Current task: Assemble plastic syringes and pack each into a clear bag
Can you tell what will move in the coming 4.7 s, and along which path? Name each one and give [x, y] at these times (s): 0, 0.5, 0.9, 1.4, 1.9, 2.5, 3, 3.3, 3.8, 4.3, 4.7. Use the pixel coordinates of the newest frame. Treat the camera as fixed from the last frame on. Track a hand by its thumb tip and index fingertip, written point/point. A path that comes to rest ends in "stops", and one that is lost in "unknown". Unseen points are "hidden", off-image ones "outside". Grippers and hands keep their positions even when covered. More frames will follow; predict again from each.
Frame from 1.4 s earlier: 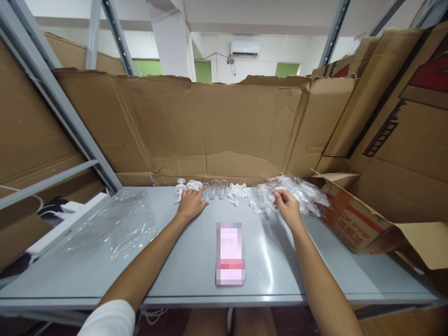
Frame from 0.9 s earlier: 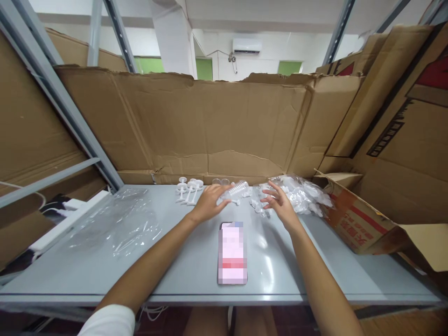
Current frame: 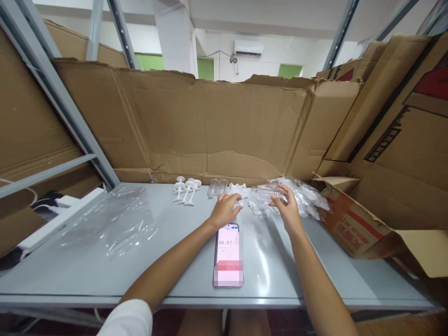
clear ribbed syringe barrel: [268, 195] [254, 203] [249, 209] [248, 209] [246, 210] [248, 209] [247, 211] [245, 213] [248, 215] [250, 216] [252, 217]
white syringe nozzle cap: [237, 203] [231, 205] [227, 210] [228, 212] [228, 211] [225, 211] [221, 209] [221, 211] [228, 217] [229, 222] [232, 223]
left hand: [241, 206]/[242, 201] [237, 209]/[237, 202] [230, 211]/[228, 209] [230, 216]/[230, 212] [229, 215]/[230, 209] [228, 209]/[226, 212] [228, 210]/[223, 211] [228, 208]/[225, 215] [234, 221]/[230, 215] [229, 214]/[228, 232] [234, 220]/[234, 229]
right hand: [273, 195]/[278, 185] [260, 205]/[262, 195] [254, 214]/[257, 203] [254, 211]/[254, 202] [255, 204]/[252, 205] [252, 215]/[253, 204] [251, 218]/[251, 207] [251, 219]/[248, 207] [254, 209]/[252, 206] [253, 218]/[251, 207] [254, 217]/[251, 209]

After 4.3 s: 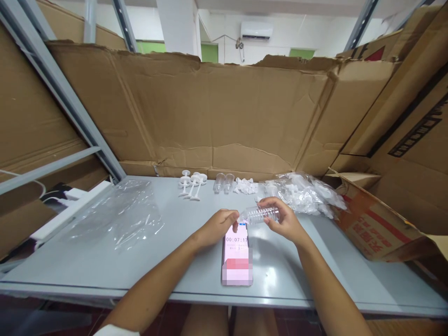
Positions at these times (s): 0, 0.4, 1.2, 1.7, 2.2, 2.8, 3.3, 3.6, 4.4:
white syringe nozzle cap: [237, 220] [241, 222] [240, 218] [237, 215] [233, 214] [233, 208] [232, 209] [232, 209] [236, 210]
left hand: [238, 212]/[237, 231] [243, 219]/[243, 228] [242, 219]/[243, 221] [242, 217]/[242, 219] [242, 219]/[238, 212] [238, 213]/[238, 204] [237, 211]/[236, 207] [237, 211]/[236, 207] [238, 215]/[240, 208]

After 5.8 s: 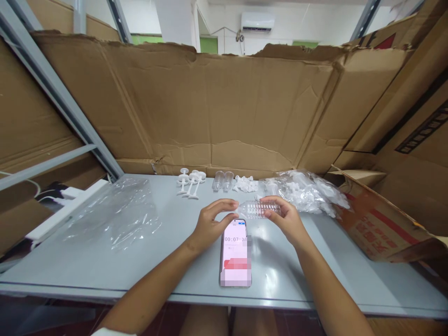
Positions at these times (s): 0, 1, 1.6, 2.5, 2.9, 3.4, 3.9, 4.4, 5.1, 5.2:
right hand: [264, 210]/[262, 202] [264, 208]/[259, 208] [262, 210]/[261, 204] [261, 219]/[262, 203] [261, 220]/[261, 203] [262, 215]/[260, 203] [264, 210]/[256, 206] [263, 209]/[259, 205] [264, 207]/[257, 210] [264, 208]/[257, 209]

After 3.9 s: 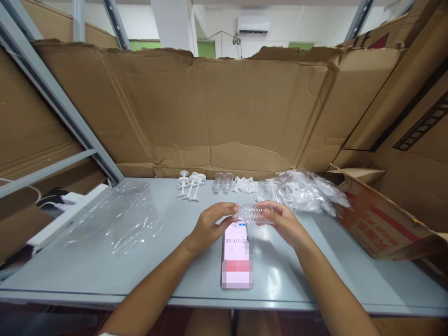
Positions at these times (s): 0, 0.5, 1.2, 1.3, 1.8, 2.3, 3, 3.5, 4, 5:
left hand: [233, 220]/[239, 213] [236, 213]/[236, 204] [233, 221]/[241, 218] [236, 221]/[239, 212] [239, 219]/[238, 209] [236, 213]/[236, 211] [235, 215]/[238, 208] [234, 217]/[239, 212] [235, 218]/[240, 207] [238, 215]/[235, 205]

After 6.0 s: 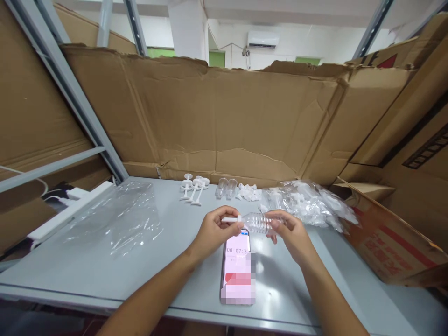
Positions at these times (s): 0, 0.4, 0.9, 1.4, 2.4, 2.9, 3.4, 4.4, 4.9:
clear ribbed syringe barrel: [260, 223] [271, 215] [238, 241] [238, 235] [240, 228] [238, 233] [238, 232] [232, 218] [237, 218]
white syringe nozzle cap: [233, 219] [220, 205] [245, 220] [252, 230] [268, 220] [264, 225] [264, 225] [262, 225] [267, 221]
left hand: [241, 223]/[237, 218] [228, 210]/[225, 202] [244, 226]/[250, 224] [246, 238]/[250, 225] [248, 238]/[251, 216] [244, 240]/[251, 219] [244, 243]/[248, 224] [238, 218]/[232, 203] [240, 226]/[237, 211]
right hand: [271, 220]/[267, 217] [277, 220]/[278, 206] [241, 242]/[244, 234] [253, 229]/[249, 229] [269, 220]/[268, 219] [262, 232]/[258, 220] [262, 228]/[259, 221] [261, 230]/[256, 220] [264, 225]/[263, 215]

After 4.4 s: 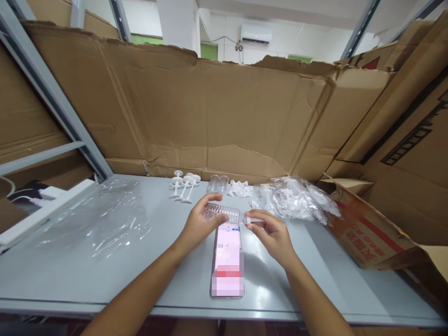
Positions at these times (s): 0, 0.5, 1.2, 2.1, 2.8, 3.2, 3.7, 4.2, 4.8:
clear ribbed syringe barrel: [223, 215] [228, 215] [230, 215] [233, 214] [229, 218] [228, 220] [231, 221] [233, 216] [231, 214]
white syringe nozzle cap: [252, 220] [257, 216] [258, 215] [262, 217] [269, 224] [263, 225] [265, 224] [267, 221] [264, 219]
left hand: [228, 215]/[223, 200] [230, 222]/[228, 207] [223, 208]/[227, 205] [226, 222]/[229, 206] [212, 214]/[218, 204] [219, 225]/[224, 210] [222, 232]/[227, 212] [223, 231]/[226, 213] [222, 217]/[223, 197]
right hand: [251, 226]/[247, 216] [254, 221]/[253, 211] [255, 220]/[252, 212] [257, 221]/[255, 210] [263, 232]/[266, 219] [258, 233]/[259, 221] [260, 229]/[261, 219] [261, 225]/[262, 215] [261, 226]/[261, 215]

